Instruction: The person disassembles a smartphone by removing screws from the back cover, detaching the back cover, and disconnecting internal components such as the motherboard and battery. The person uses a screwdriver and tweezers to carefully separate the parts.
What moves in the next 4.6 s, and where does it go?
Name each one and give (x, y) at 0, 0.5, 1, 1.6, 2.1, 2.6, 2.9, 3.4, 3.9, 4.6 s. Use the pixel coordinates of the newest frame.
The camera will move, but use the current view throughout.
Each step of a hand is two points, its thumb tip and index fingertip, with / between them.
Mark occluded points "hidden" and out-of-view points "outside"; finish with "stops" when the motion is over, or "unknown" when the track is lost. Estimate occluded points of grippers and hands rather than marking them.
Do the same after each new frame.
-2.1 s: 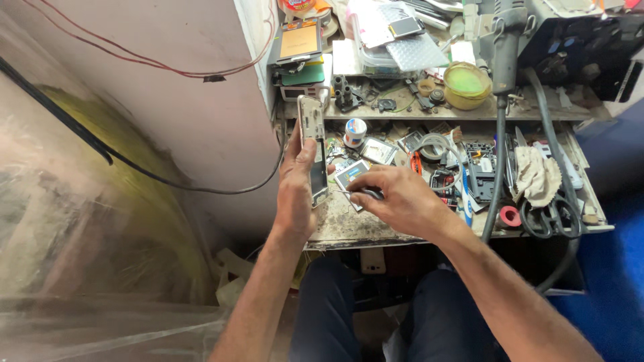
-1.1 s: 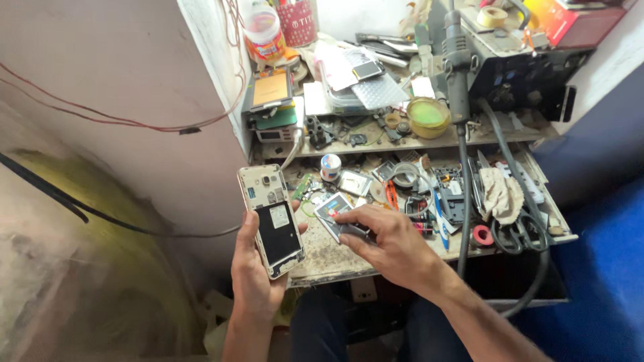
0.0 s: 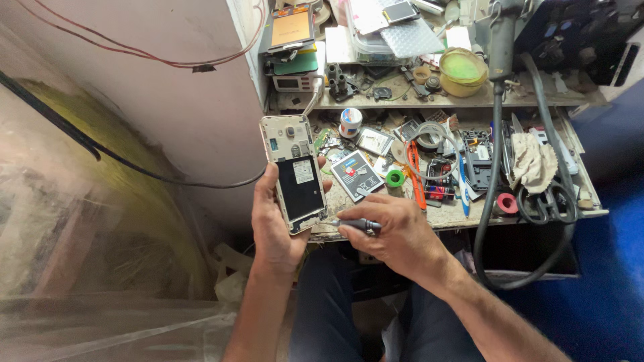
smartphone body with blue motherboard: (295, 175) (304, 172) (305, 160) (308, 159) (307, 163) (273, 175) (264, 185) (281, 178) (286, 180) (297, 173)
beige phone back housing frame: (294, 173) (303, 169) (303, 158) (306, 157) (305, 161) (271, 173) (261, 183) (279, 176) (284, 178) (295, 171)
silver precision screwdriver: (356, 224) (347, 215) (347, 210) (351, 202) (354, 202) (353, 188) (356, 197) (361, 215) (362, 223) (347, 214)
left hand: (269, 168)/(301, 152) (289, 165)/(301, 144) (290, 151)/(301, 130) (292, 151)/(303, 131) (293, 152)/(302, 131) (248, 168)/(276, 149) (235, 179)/(264, 157) (251, 173)/(282, 152) (254, 175)/(286, 153) (279, 170)/(294, 142)
right hand: (343, 230)/(342, 217) (340, 225)/(341, 216) (338, 219)/(336, 192) (337, 210)/(337, 197) (335, 211)/(336, 203) (349, 192)/(341, 183) (335, 187)/(334, 182) (357, 230)/(352, 205) (347, 230)/(345, 214) (336, 217)/(339, 210)

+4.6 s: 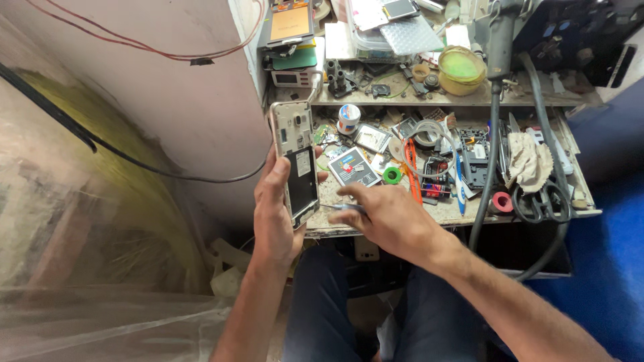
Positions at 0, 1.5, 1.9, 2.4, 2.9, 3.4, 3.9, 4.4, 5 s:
smartphone body with blue motherboard: (298, 165) (305, 157) (288, 157) (284, 157) (292, 161) (276, 164) (284, 181) (326, 184) (354, 241)
beige phone back housing frame: (296, 163) (303, 155) (285, 155) (282, 155) (290, 159) (273, 162) (282, 179) (326, 181) (355, 239)
silver precision screwdriver: (347, 208) (355, 194) (358, 184) (338, 192) (332, 196) (336, 173) (398, 134) (402, 147) (402, 147)
left hand: (281, 162)/(296, 134) (288, 151)/(301, 127) (265, 150)/(284, 127) (260, 153)/(278, 131) (271, 159)/(286, 133) (256, 163)/(266, 133) (261, 179)/(283, 149) (338, 206)/(317, 162) (330, 210)/(340, 213)
right hand: (337, 211)/(340, 204) (339, 201)/(342, 190) (345, 186)/(340, 177) (317, 197)/(320, 190) (321, 201)/(329, 195) (334, 187)/(338, 176) (394, 140)/(395, 121) (355, 200)/(347, 182) (391, 201)/(374, 204)

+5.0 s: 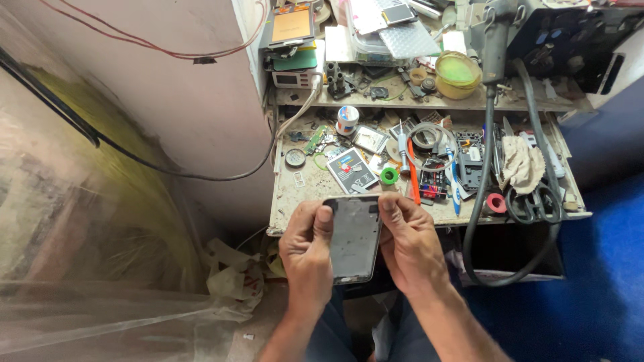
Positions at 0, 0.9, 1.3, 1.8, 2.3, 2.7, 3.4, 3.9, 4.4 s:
smartphone body with blue motherboard: (351, 239) outside outside outside outside outside outside outside (357, 336)
beige phone back housing frame: (352, 237) (383, 356) outside outside outside outside outside outside (359, 333)
left hand: (328, 208)/(338, 212) (355, 354)/(369, 348) (367, 361)/(375, 356) outside outside outside outside outside (341, 326)/(352, 293)
right hand: (388, 200)/(371, 203) (421, 331)/(403, 350) (415, 348)/(396, 361) outside outside outside outside outside outside/(370, 356)

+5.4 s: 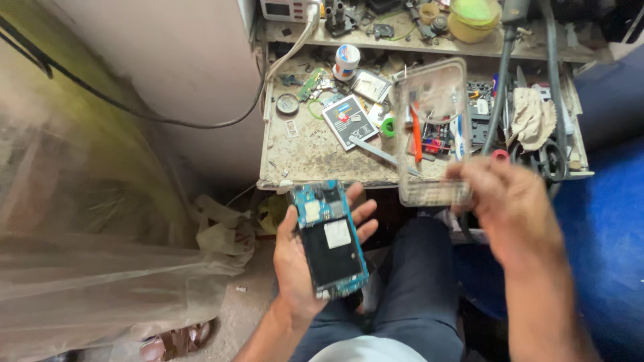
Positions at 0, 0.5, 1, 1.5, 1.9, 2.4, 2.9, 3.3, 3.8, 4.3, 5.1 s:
smartphone body with blue motherboard: (329, 239) (326, 206) (322, 195) (316, 200) (307, 204) (319, 204) (316, 172) (294, 166) (293, 174) (278, 224) (284, 235)
beige phone back housing frame: (433, 133) (447, 90) stops
left hand: (290, 205)/(344, 184) (283, 172)/(337, 150) (277, 165)/(329, 143) (273, 181)/(318, 144) (264, 187)/(300, 147) (313, 194)/(324, 184) (311, 213)/(295, 180) (288, 207)/(275, 175) (293, 215)/(276, 184) (269, 218)/(279, 185) (290, 234)/(282, 193)
right hand: (470, 171)/(453, 174) (466, 105)/(480, 94) (384, 236)/(382, 226) (348, 262)/(351, 252) (359, 250)/(363, 222) (369, 238)/(362, 221) (350, 215)/(344, 204) (342, 209)/(334, 199) (338, 212)/(331, 201) (344, 223)/(332, 213) (339, 257)/(340, 251)

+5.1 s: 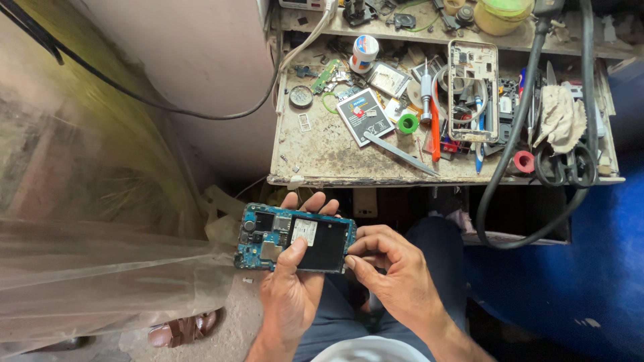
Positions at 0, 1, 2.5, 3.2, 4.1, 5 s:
smartphone body with blue motherboard: (295, 239) (314, 257) (324, 253) (326, 259) (308, 269) (302, 267)
silver precision screwdriver: (426, 92) (426, 92) (426, 92) (426, 92) (427, 93) (439, 87)
left hand: (301, 240)/(294, 196) (264, 231)/(314, 201) (267, 233)/(331, 202) (277, 231)/(337, 215) (259, 237)/(324, 218) (255, 237)/(316, 217)
right hand: (350, 263)/(352, 257) (360, 250)/(361, 239) (348, 263)/(344, 245) (339, 246)/(334, 220) (423, 126)/(435, 112) (428, 103)/(453, 100)

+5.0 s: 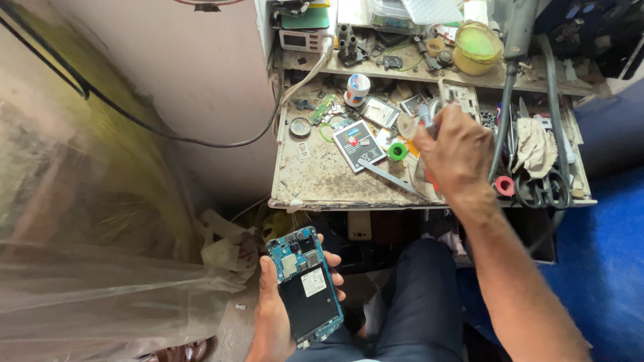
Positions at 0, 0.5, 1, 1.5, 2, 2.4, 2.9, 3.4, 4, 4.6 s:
smartphone body with blue motherboard: (304, 287) (308, 286) (315, 284) (315, 283) (320, 288) (317, 273) (318, 220) (318, 210) (279, 217) (278, 238)
silver precision screwdriver: (426, 117) (456, 84) (349, 240) (343, 241) (350, 255) (348, 230) (360, 168) (362, 156) (362, 144) hidden
left hand: (259, 258)/(316, 238) (263, 254)/(331, 247) (272, 255)/(333, 248) (278, 258)/(330, 251) (302, 261)/(329, 243) (296, 239)/(338, 242) (298, 173)/(340, 189) (298, 161)/(338, 177) (241, 173)/(296, 177) (232, 198)/(295, 197)
right hand: (416, 131)/(439, 128) (469, 91)/(471, 85) (368, 244)/(371, 232) (358, 247)/(358, 232) (343, 264)/(341, 248) (343, 243)/(337, 207) (345, 169)/(343, 148) (335, 165)/(337, 137) (350, 150)/(344, 142) (325, 131)/(326, 129)

